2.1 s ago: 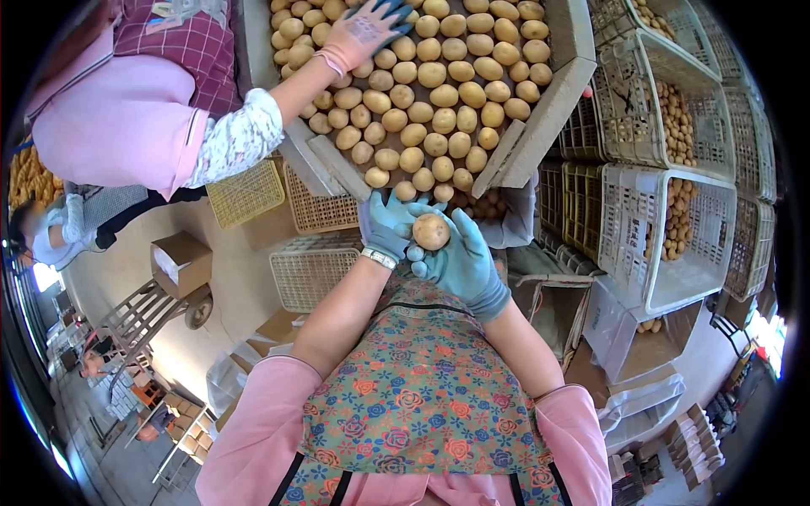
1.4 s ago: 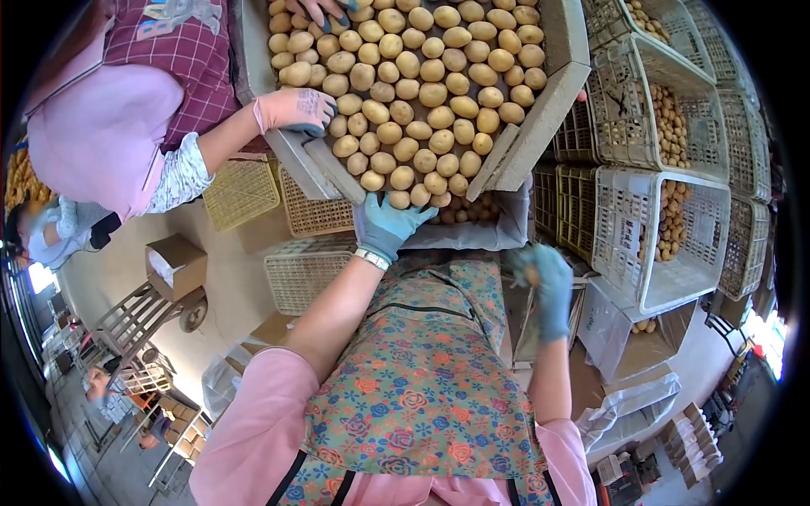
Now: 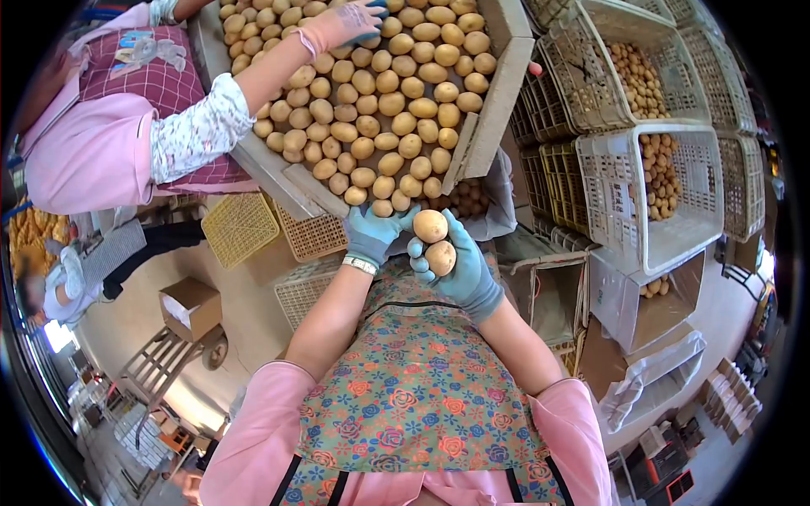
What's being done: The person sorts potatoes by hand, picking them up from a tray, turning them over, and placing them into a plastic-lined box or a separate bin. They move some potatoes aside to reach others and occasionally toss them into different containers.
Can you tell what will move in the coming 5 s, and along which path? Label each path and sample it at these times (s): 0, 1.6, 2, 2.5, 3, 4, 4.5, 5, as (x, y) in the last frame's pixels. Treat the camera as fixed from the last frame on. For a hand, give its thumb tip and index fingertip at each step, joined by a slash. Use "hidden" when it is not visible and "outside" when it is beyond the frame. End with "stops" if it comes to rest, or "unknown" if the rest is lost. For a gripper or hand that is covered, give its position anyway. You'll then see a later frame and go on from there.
yellow potato: (430, 226) (483, 256) (437, 244) hidden hidden hidden hidden hidden
left hand: (356, 193)/(384, 180) (382, 199)/(389, 177) (374, 203)/(375, 182) (363, 204)/(369, 182) (349, 202)/(369, 183) (389, 203)/(388, 187) (356, 197)/(384, 178) (384, 201)/(384, 181)
right hand: (452, 208)/(408, 221) (475, 274)/(496, 226) (430, 258)/(435, 225) (333, 202)/(311, 176) (342, 196)/(326, 183) (321, 197)/(305, 181) (380, 149)/(387, 118) (370, 200)/(360, 181)

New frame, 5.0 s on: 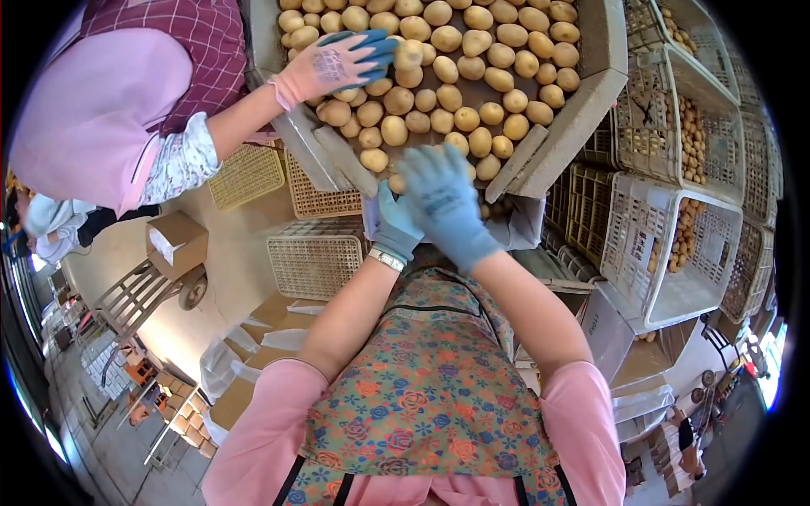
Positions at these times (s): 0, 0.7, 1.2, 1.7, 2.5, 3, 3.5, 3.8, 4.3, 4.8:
oval yellow potato: hidden hidden (449, 145) (438, 152) (449, 242) (477, 228) hidden hidden hidden hidden
left hand: (424, 192)/(427, 168) (429, 197)/(421, 176) (390, 169)/(419, 156) (389, 170)/(424, 156) (389, 178)/(437, 175) (441, 191)/(431, 174) (427, 190)/(431, 167) (409, 177)/(431, 166) (389, 160)/(415, 147) (432, 196)/(413, 167)
right hand: (410, 189)/(404, 164) (411, 149)/(405, 131) (527, 288)/(533, 273) (434, 168)/(441, 134) (475, 217)/(424, 213) (493, 214)/(470, 209) (406, 169)/(409, 154) (475, 176)/(480, 151) (371, 174)/(357, 154) (381, 164)/(375, 148)

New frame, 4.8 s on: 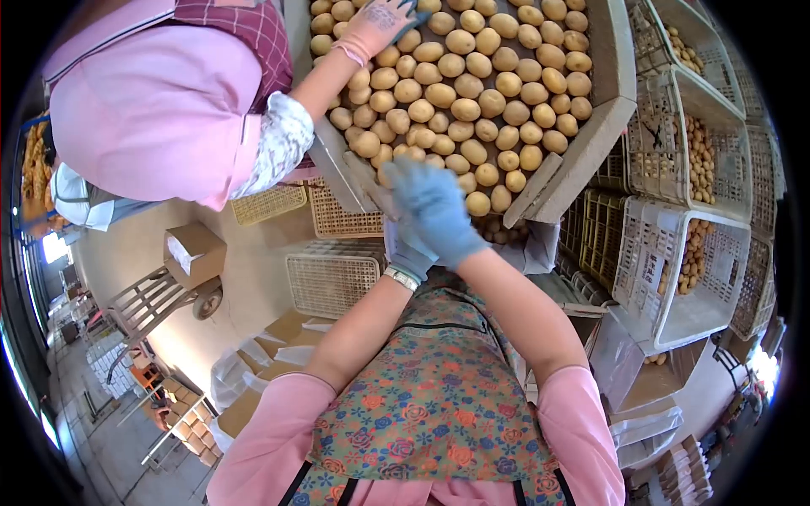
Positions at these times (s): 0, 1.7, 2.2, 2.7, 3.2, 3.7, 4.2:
round tan potato: hidden hidden hidden (414, 155) (542, 320) hidden hidden
left hand: (453, 221)/(436, 192) (414, 203)/(437, 198) (409, 194)/(439, 181) (413, 198)/(433, 188) (418, 195)/(446, 182) (413, 200)/(435, 190) (408, 199)/(437, 185)
right hand: (407, 188)/(401, 172) (435, 152)/(435, 135) (515, 137)/(500, 120) (415, 179)/(419, 131) (534, 322)/(546, 305) (444, 173)/(437, 143) (456, 160)/(455, 126)

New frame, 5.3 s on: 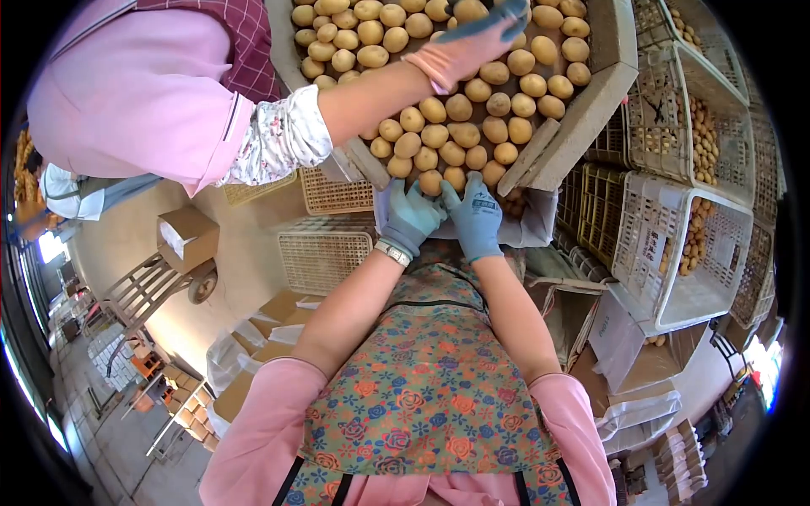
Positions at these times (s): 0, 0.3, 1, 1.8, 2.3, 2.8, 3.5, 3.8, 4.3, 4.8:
small yellow potato: (454, 180) (457, 194) (530, 258) hidden hidden hidden hidden hidden hidden hidden
left hand: (402, 174)/(427, 162) (443, 194)/(437, 182) (400, 171)/(428, 156) (393, 169)/(425, 158) (396, 171)/(432, 161) (394, 169)/(430, 158) (396, 172)/(430, 159) (397, 177)/(423, 164) (395, 171)/(419, 154) (398, 164)/(432, 148)
right hand: (446, 191)/(470, 180) (455, 209)/(460, 182) (541, 261)/(524, 258) (447, 169)/(457, 134) (476, 212)/(472, 177) (417, 169)/(406, 140) (447, 223)/(457, 218) (462, 186)/(461, 155) (414, 180)/(405, 158) (428, 245)/(432, 207)

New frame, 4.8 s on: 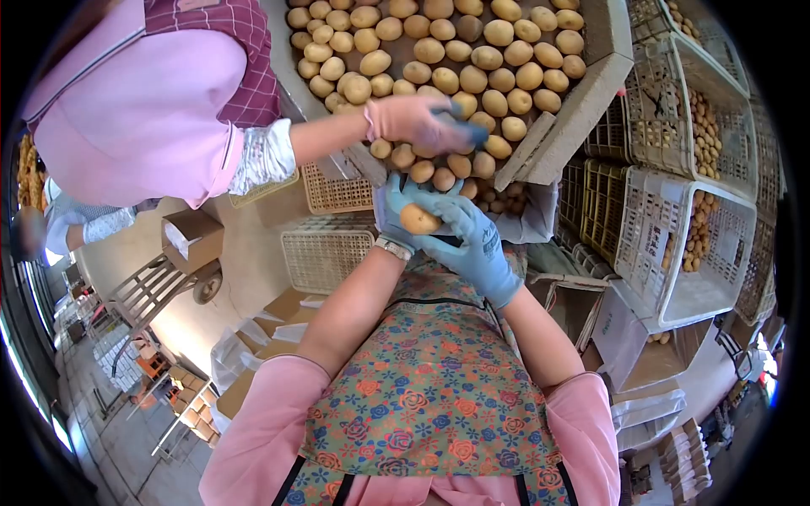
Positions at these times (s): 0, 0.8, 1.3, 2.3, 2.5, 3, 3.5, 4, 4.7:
oval yellow potato: (419, 219) (451, 240) (479, 217) hidden hidden hidden hidden hidden hidden
left hand: (395, 161)/(429, 145) (409, 163)/(443, 149) (394, 167)/(425, 159) (396, 173)/(420, 157) (395, 175)/(419, 156) (476, 187)/(454, 153) (396, 173)/(420, 161) (393, 173)/(423, 156) (403, 174)/(423, 155)
right hand: (423, 240)/(426, 202) (448, 263)/(461, 223) (473, 233)/(477, 211) (406, 180)/(407, 161) (408, 174)/(406, 154) (548, 294)/(563, 283) (432, 184)/(420, 167) (435, 173)/(429, 139) (398, 161)/(389, 137)

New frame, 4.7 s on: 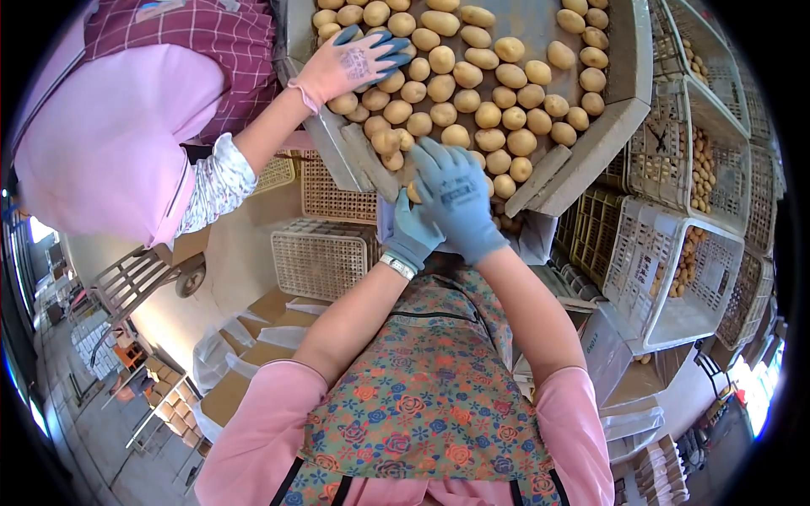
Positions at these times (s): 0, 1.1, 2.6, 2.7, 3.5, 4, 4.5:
round tan potato: hidden (500, 255) (582, 232) (703, 176) hidden hidden hidden
left hand: (415, 191)/(437, 173) (421, 180)/(455, 179) (418, 176)/(452, 166) (427, 177)/(458, 164) (408, 182)/(444, 172) (408, 184)/(446, 175) (406, 184)/(438, 170)
right hand: (417, 180)/(411, 155) (516, 258)/(495, 234) (583, 222)/(579, 228) (713, 191)/(703, 188) (455, 174)/(473, 147) (438, 246)/(437, 230) (491, 204)/(491, 186)

